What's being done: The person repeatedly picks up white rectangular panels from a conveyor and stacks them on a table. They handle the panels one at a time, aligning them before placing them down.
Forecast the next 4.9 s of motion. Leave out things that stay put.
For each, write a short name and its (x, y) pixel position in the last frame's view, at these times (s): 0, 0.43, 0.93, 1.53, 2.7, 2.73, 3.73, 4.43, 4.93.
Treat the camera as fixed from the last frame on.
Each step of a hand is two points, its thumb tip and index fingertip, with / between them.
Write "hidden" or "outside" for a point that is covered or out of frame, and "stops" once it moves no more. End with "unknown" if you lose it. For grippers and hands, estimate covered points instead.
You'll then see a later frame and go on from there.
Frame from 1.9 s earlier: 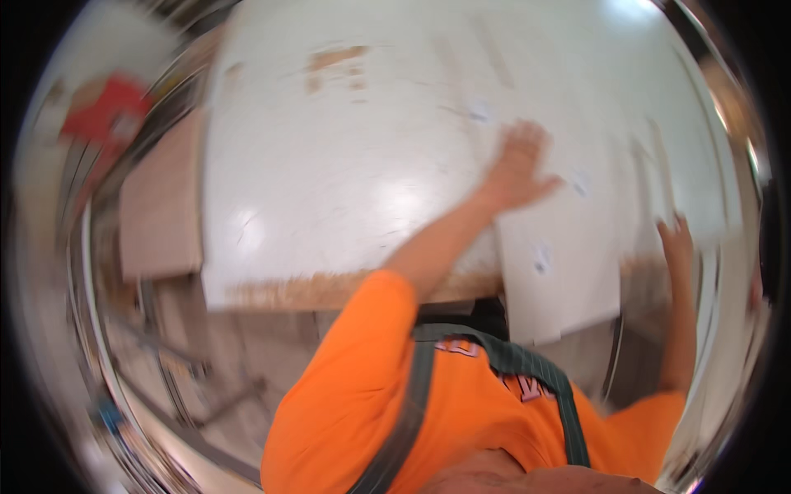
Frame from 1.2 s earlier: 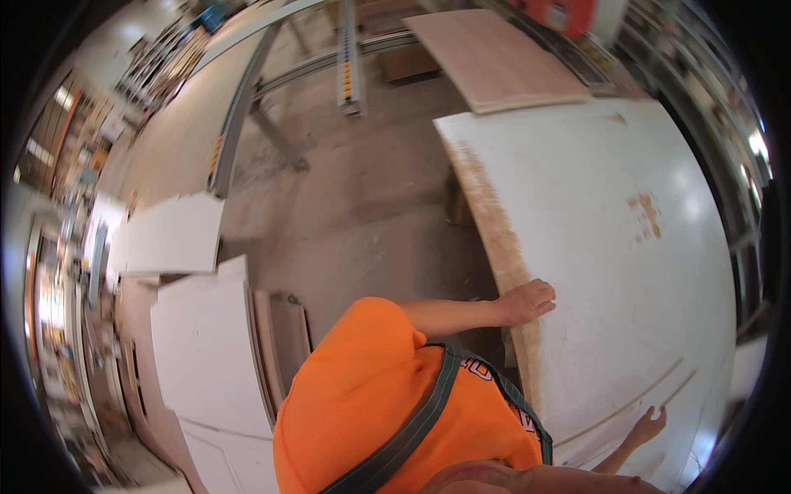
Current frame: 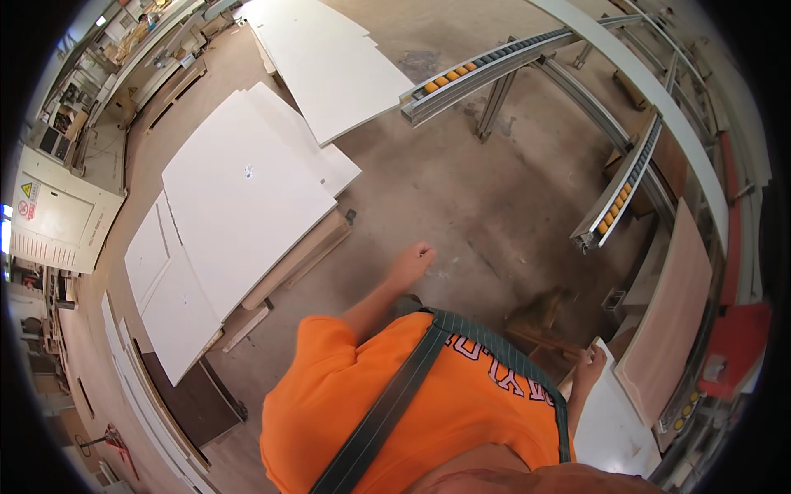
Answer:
long white panel with a notch: (655, 93) (655, 93) (655, 93) (678, 150) (622, 144) (629, 144) (661, 322) (511, 147) (394, 48)
left hand: (429, 255)/(425, 256) (434, 228)/(432, 231) (480, 169)/(479, 173) (568, 112)/(566, 121) (512, 187)/(513, 172) (503, 189)/(505, 175) (463, 208)/(460, 200) (387, 144)/(388, 143) (351, 97)/(355, 101)
right hand: (581, 352)/(591, 344) (589, 326)/(598, 319) (625, 330)/(638, 326) (674, 294)/(682, 291) (627, 397)/(639, 396) (624, 403)/(635, 403) (621, 475)/(607, 481) (648, 445)/(631, 453) (661, 404)/(646, 417)

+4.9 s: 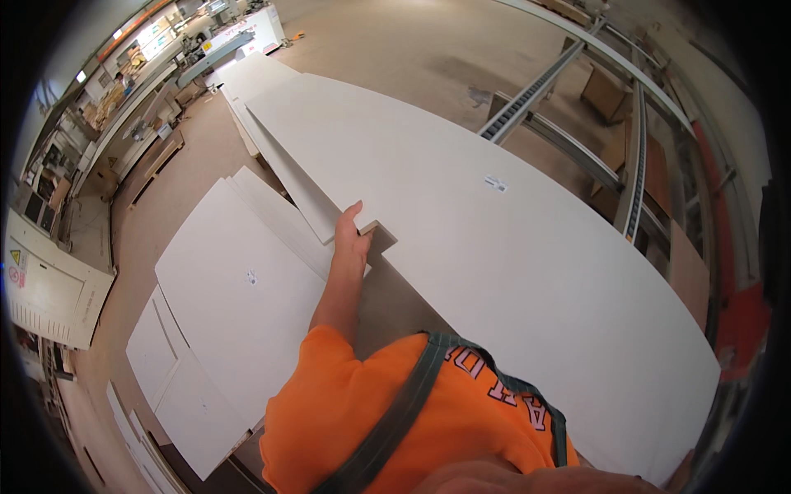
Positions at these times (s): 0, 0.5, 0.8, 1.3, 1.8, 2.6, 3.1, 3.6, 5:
long white panel with a notch: (439, 191) (389, 129) (329, 97) (281, 95) (277, 109) (307, 152) (311, 153) (280, 146) (280, 146)
long wide white panel: (612, 56) (612, 56) (612, 56) (612, 56) (612, 56) (612, 56) (612, 56) (612, 56) (621, 199)
left hand: (357, 200)/(361, 201) (332, 165)/(332, 167) (299, 138)/(303, 144) (336, 167)/(343, 174) (289, 155)/(289, 164) (282, 226)/(278, 227) (301, 239)/(298, 238) (352, 227)/(349, 225) (579, 191)/(583, 199)
right hand: (680, 415)/(669, 427) (692, 398)/(680, 415) (689, 346)/(679, 367) (506, 233)/(509, 253) (374, 200)/(376, 217) (363, 203)/(366, 216) (361, 209)/(372, 212) (415, 279)/(423, 284) (580, 405)/(577, 409)

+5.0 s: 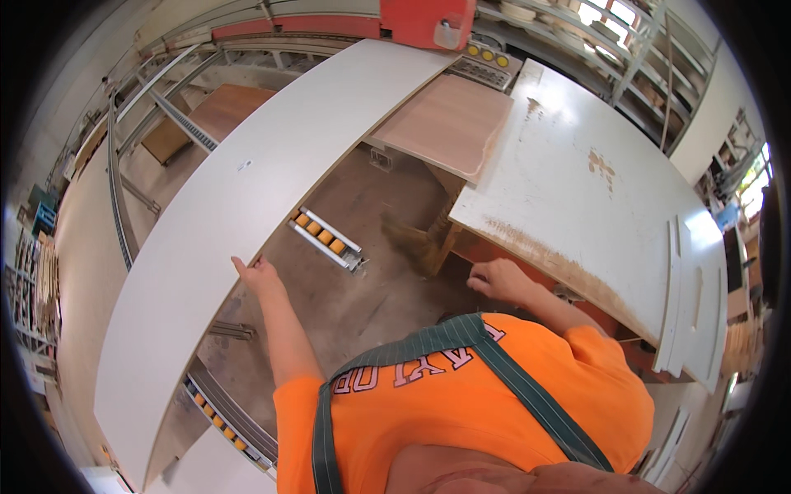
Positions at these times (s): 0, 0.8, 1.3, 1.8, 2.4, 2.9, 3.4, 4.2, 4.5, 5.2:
long wide white panel: (241, 198) (295, 247) (401, 276) (411, 319) (322, 435) (280, 473) (246, 487) outside outside (230, 488)
left hand: (230, 259)/(240, 249) (294, 343)/(293, 335) (345, 421)/(337, 410) (348, 425)/(339, 415) (303, 481)/(299, 471) outside/(282, 485) outside outside outside outside
right hand: (471, 281)/(476, 279) (523, 115)/(524, 113) (550, 108)/(559, 114) (558, 106)/(565, 118) (530, 103)/(538, 114) (530, 90)/(541, 100) (461, 136)/(473, 137) (255, 457)/(265, 449) (259, 470)/(267, 465) (269, 460)/(280, 455)

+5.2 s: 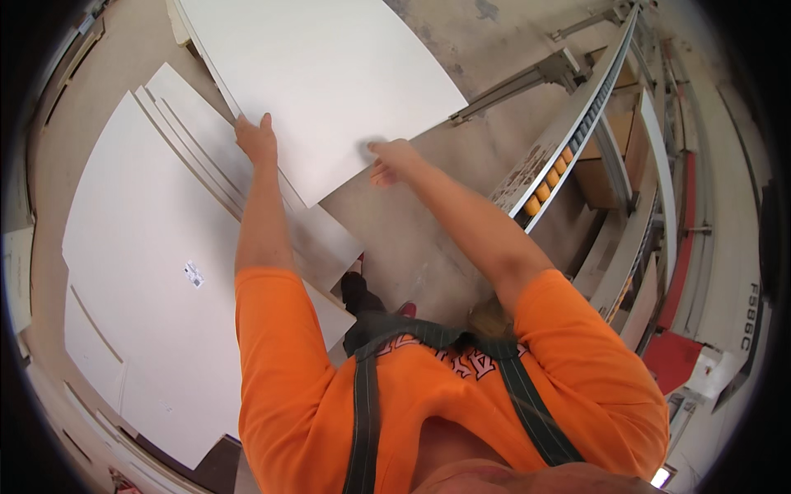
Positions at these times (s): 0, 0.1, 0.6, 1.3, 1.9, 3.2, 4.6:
long wide white panel: (303, 49) (294, 44) (269, 14) outside stops
long narrow white panel: (661, 167) (661, 167) (661, 167) (661, 167) (615, 273) (582, 314) outside
left hand: (265, 119)/(240, 123) (262, 126)/(244, 124) (241, 116)/(220, 121) (580, 238)/(568, 224) (607, 228)/(600, 224) (573, 269)/(568, 257) outside
right hand: (373, 145)/(376, 162) (378, 142)/(379, 164) (316, 169)/(321, 175) (526, 395)/(519, 389) (510, 412)/(504, 407) (595, 407)/(585, 410) outside

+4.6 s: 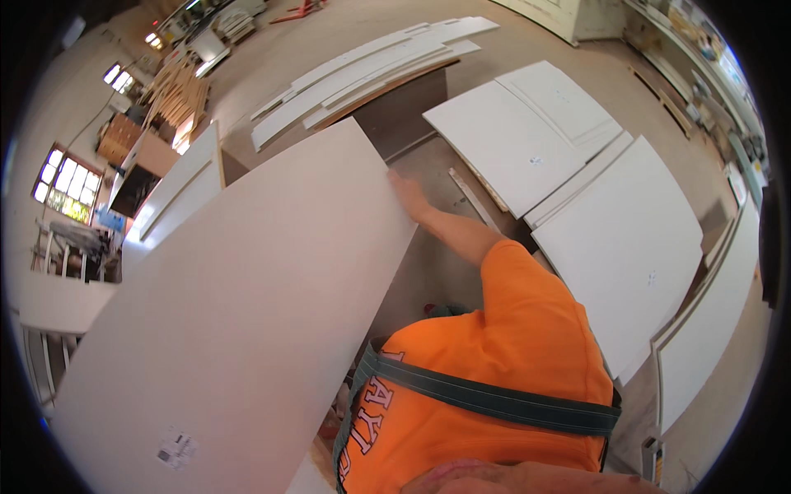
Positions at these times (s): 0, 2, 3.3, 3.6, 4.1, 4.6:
long narrow white panel: (204, 370) (422, 51) (380, 70) (380, 68) (384, 70) (418, 49)
left hand: (214, 459)/(212, 451) (401, 18)/(388, 29) (367, 71)/(365, 61) (356, 93)/(356, 81) (354, 96)/(354, 82) (391, 99)/(394, 93)
right hand: (389, 171)/(387, 190) (467, 64)/(466, 76) (394, 91)/(395, 106) (390, 85)/(389, 98) (389, 87)/(388, 96) (420, 141)/(422, 151)

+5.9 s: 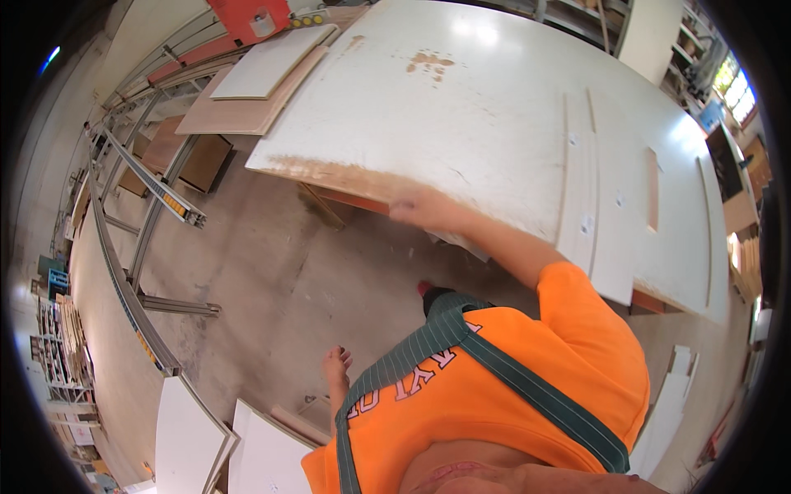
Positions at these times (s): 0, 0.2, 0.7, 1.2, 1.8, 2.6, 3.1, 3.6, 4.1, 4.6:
squarish white panel: (272, 62) (272, 62) (273, 63) (299, 67) (361, 160) (296, 354) outside outside outside outside
left hand: (336, 348)/(341, 348) (342, 333)/(345, 335) (323, 314)/(329, 318) (285, 238)/(291, 240) (336, 218)/(349, 233) (339, 439)/(342, 434) outside outside outside outside
right hand: (395, 212)/(393, 208) (356, 126)/(361, 132) (305, 69)/(330, 74) (331, 94)/(334, 98) (435, 200)/(442, 208) (298, 167)/(300, 180) outside (486, 487)/(484, 487) (467, 475)/(480, 452) (423, 460)/(430, 456)

